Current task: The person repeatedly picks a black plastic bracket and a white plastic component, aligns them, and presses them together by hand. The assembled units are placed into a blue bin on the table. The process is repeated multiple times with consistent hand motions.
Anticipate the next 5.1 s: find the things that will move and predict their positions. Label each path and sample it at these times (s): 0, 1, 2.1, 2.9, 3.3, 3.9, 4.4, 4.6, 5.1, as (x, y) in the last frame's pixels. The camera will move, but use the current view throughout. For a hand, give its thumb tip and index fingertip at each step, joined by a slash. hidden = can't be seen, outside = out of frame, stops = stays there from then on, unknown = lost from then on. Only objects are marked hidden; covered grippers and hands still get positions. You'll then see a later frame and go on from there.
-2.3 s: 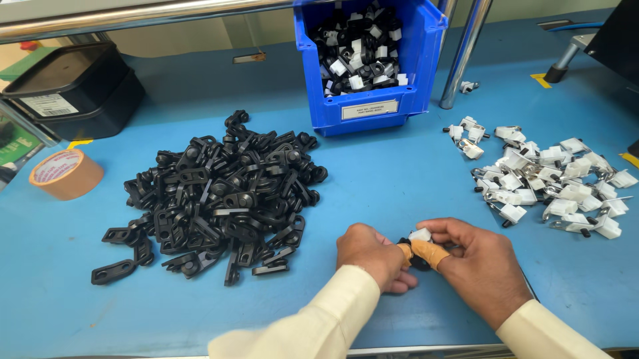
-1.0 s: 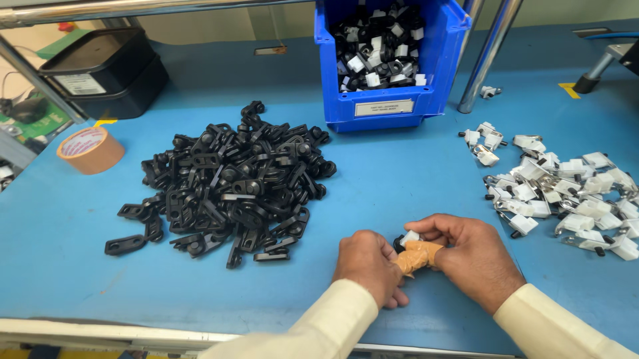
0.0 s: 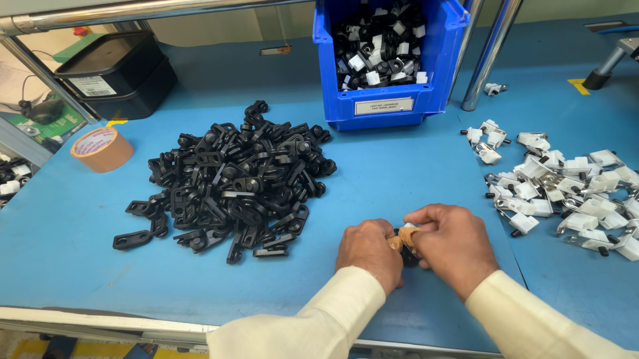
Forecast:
black plastic bracket: (407, 254) (385, 220) (406, 223) (397, 236) (409, 219) (410, 216) (409, 218) (405, 230) (407, 227)
white plastic component with metal tab: (408, 226) (390, 217) (399, 224) (407, 222) (411, 221) (411, 217) (410, 219) (409, 234) (409, 229)
left hand: (391, 253)/(395, 242) (394, 238)/(386, 215) (399, 249)/(397, 215) (397, 245)/(396, 229) (397, 223)/(404, 228) (399, 233)/(402, 229) (398, 242)/(403, 233) (403, 247)/(401, 241) (402, 244)/(399, 241)
right hand: (413, 233)/(409, 221) (412, 231)/(408, 234) (415, 250)/(410, 249) (423, 231)/(418, 230) (428, 219)/(422, 227) (443, 238)/(425, 227) (433, 230)/(422, 230) (422, 225)/(416, 227) (435, 244)/(418, 217)

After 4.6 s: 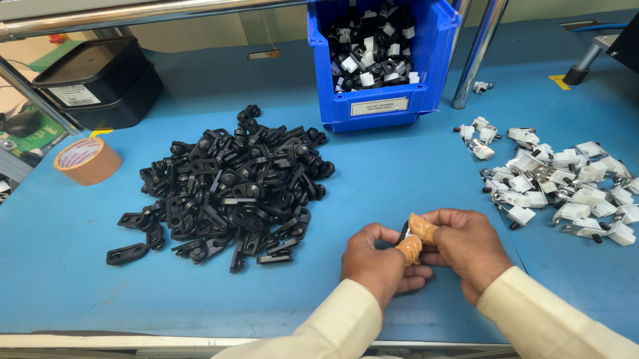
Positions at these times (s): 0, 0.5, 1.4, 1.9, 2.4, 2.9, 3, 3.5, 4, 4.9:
black plastic bracket: (405, 229) (407, 226) (392, 203) hidden hidden hidden hidden hidden hidden hidden
white plastic component with metal tab: (409, 232) (409, 228) (401, 196) hidden hidden hidden hidden hidden hidden hidden
black plastic bracket: hidden hidden hidden hidden hidden hidden hidden hidden (246, 155) (414, 240)
white plastic component with metal tab: (466, 132) (466, 132) (466, 132) (466, 132) (466, 132) (466, 132) (466, 132) (465, 140) (416, 197) (440, 209)
left hand: (405, 246)/(402, 241) (403, 243)/(400, 240) (391, 263)/(382, 234) (320, 249)/(319, 241) (334, 243)/(333, 235) (265, 205)/(247, 168) (267, 208)/(252, 179) (263, 199)/(243, 179) (230, 146)/(241, 145) (404, 234)/(394, 229)
right hand: (421, 223)/(415, 225) (435, 241)/(417, 216) (412, 179)/(404, 187) (488, 201)/(481, 189) (460, 135)/(469, 125) (486, 139)/(494, 107) (480, 145)/(474, 111) (455, 160)/(455, 140) (419, 208)/(420, 189) (441, 222)/(438, 208)

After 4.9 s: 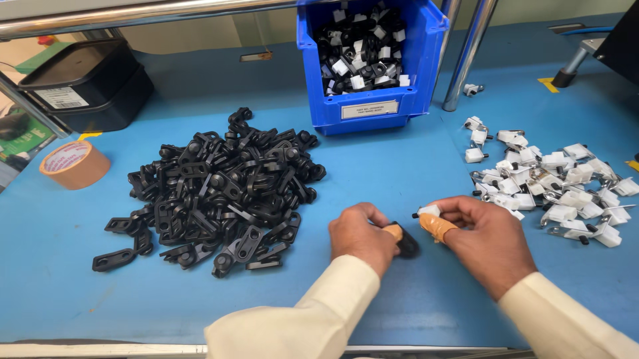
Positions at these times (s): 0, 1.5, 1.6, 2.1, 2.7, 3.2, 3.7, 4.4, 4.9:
black plastic bracket: (405, 242) (406, 236) (406, 234) (405, 234) (416, 247) (411, 247) (406, 235) (407, 235) (393, 233)
white plastic component with metal tab: (429, 211) (417, 237) (417, 236) (415, 225) (415, 224) (414, 221) (409, 225) (402, 229) (387, 228)
left hand: (395, 236)/(386, 231) (394, 231)/(399, 237) (392, 227)/(397, 236) (400, 255)/(400, 252) (400, 239)/(403, 248) (395, 245)/(397, 239) (409, 247)/(396, 240) (409, 245)/(404, 221) (392, 248)/(391, 223)
right hand: (433, 224)/(430, 210) (423, 247)/(419, 228) (424, 247)/(415, 228) (424, 236)/(416, 221) (412, 230)/(406, 216) (417, 227)/(412, 216) (414, 222)/(413, 220) (426, 233)/(419, 234) (420, 243)/(415, 227)

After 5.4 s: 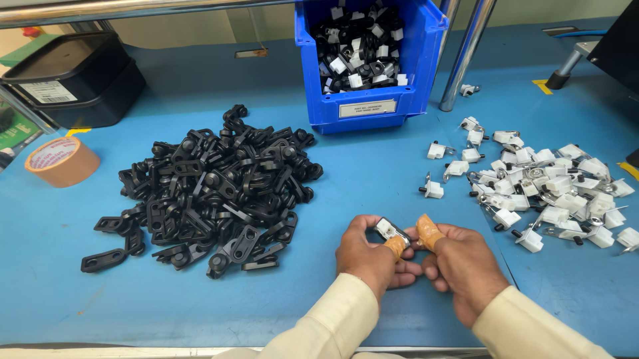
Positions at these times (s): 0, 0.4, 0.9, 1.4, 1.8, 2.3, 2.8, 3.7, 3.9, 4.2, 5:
black plastic bracket: (393, 231) (392, 239) (407, 227) (411, 222) (409, 221) (408, 234) (412, 234) (407, 231) (411, 238) (401, 233) hidden
white plastic component with metal tab: (386, 228) (412, 250) (408, 233) (413, 223) (410, 222) (411, 237) (408, 240) (408, 238) (410, 237) (402, 228) hidden
left hand: (396, 243)/(384, 222) (393, 254)/(393, 234) (382, 249)/(391, 235) (393, 245)/(398, 234) (398, 247)/(399, 237) (403, 256)/(400, 246) (396, 244)/(397, 244) (395, 249)/(397, 244) (392, 253)/(397, 241) (398, 247)/(390, 231) (356, 276)/(353, 269)
right hand: (426, 238)/(410, 237) (425, 244)/(415, 243) (433, 224)/(422, 230) (437, 239)/(421, 224) (432, 241)/(417, 229) (431, 230)/(416, 230) (429, 255)/(412, 229) (418, 228)/(412, 231) (421, 229)/(409, 225) (424, 221)/(413, 220) (466, 168)/(456, 147)

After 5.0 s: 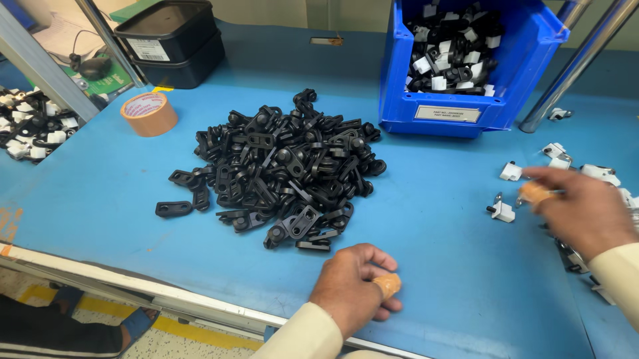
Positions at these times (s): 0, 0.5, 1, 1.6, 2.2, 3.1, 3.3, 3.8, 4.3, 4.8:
black plastic bracket: hidden hidden (315, 157) (417, 228) (430, 263) (440, 252) (440, 249) (441, 256) (435, 255) (439, 260)
white plastic component with metal tab: (503, 211) (500, 213) (502, 252) (491, 240) (475, 241) (465, 251) (463, 253) (465, 251) (465, 259) (460, 245)
left hand: (395, 280)/(392, 272) (353, 220)/(350, 208) (304, 158)/(303, 139) (407, 223)/(405, 216) (411, 258)/(409, 247) (434, 266)/(424, 269) (431, 265)/(422, 273) (428, 265)/(425, 270) (425, 253)/(430, 261) (424, 260)/(425, 258)
right hand: (535, 197)/(527, 173) (501, 224)/(500, 208) (515, 259)/(509, 225) (477, 254)/(488, 240) (462, 262)/(468, 236) (452, 264)/(453, 234) (451, 266)/(450, 233) (448, 259)/(452, 238) (453, 269)/(448, 245) (451, 257)/(445, 230)

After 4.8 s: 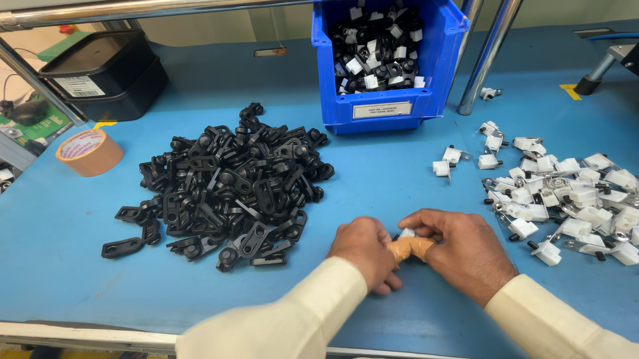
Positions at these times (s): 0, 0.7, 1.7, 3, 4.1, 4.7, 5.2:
black plastic bracket: (404, 250) (410, 256) (399, 241) (396, 244) (395, 247) (409, 220) (405, 226)
white plastic component with metal tab: (406, 235) (405, 235) (408, 230) (399, 246) (413, 262) (412, 221) (405, 226)
left hand: (389, 253)/(390, 251) (388, 253)/(397, 257) (408, 259)/(398, 258) (404, 262)/(397, 241) (386, 267)/(391, 240) (404, 237)/(407, 236) (397, 249)/(401, 239)
right hand: (414, 245)/(405, 220) (410, 234)/(399, 225) (416, 240)/(410, 229) (436, 270)/(414, 238) (424, 251)/(417, 252) (426, 237)/(420, 239) (437, 241)/(417, 239)

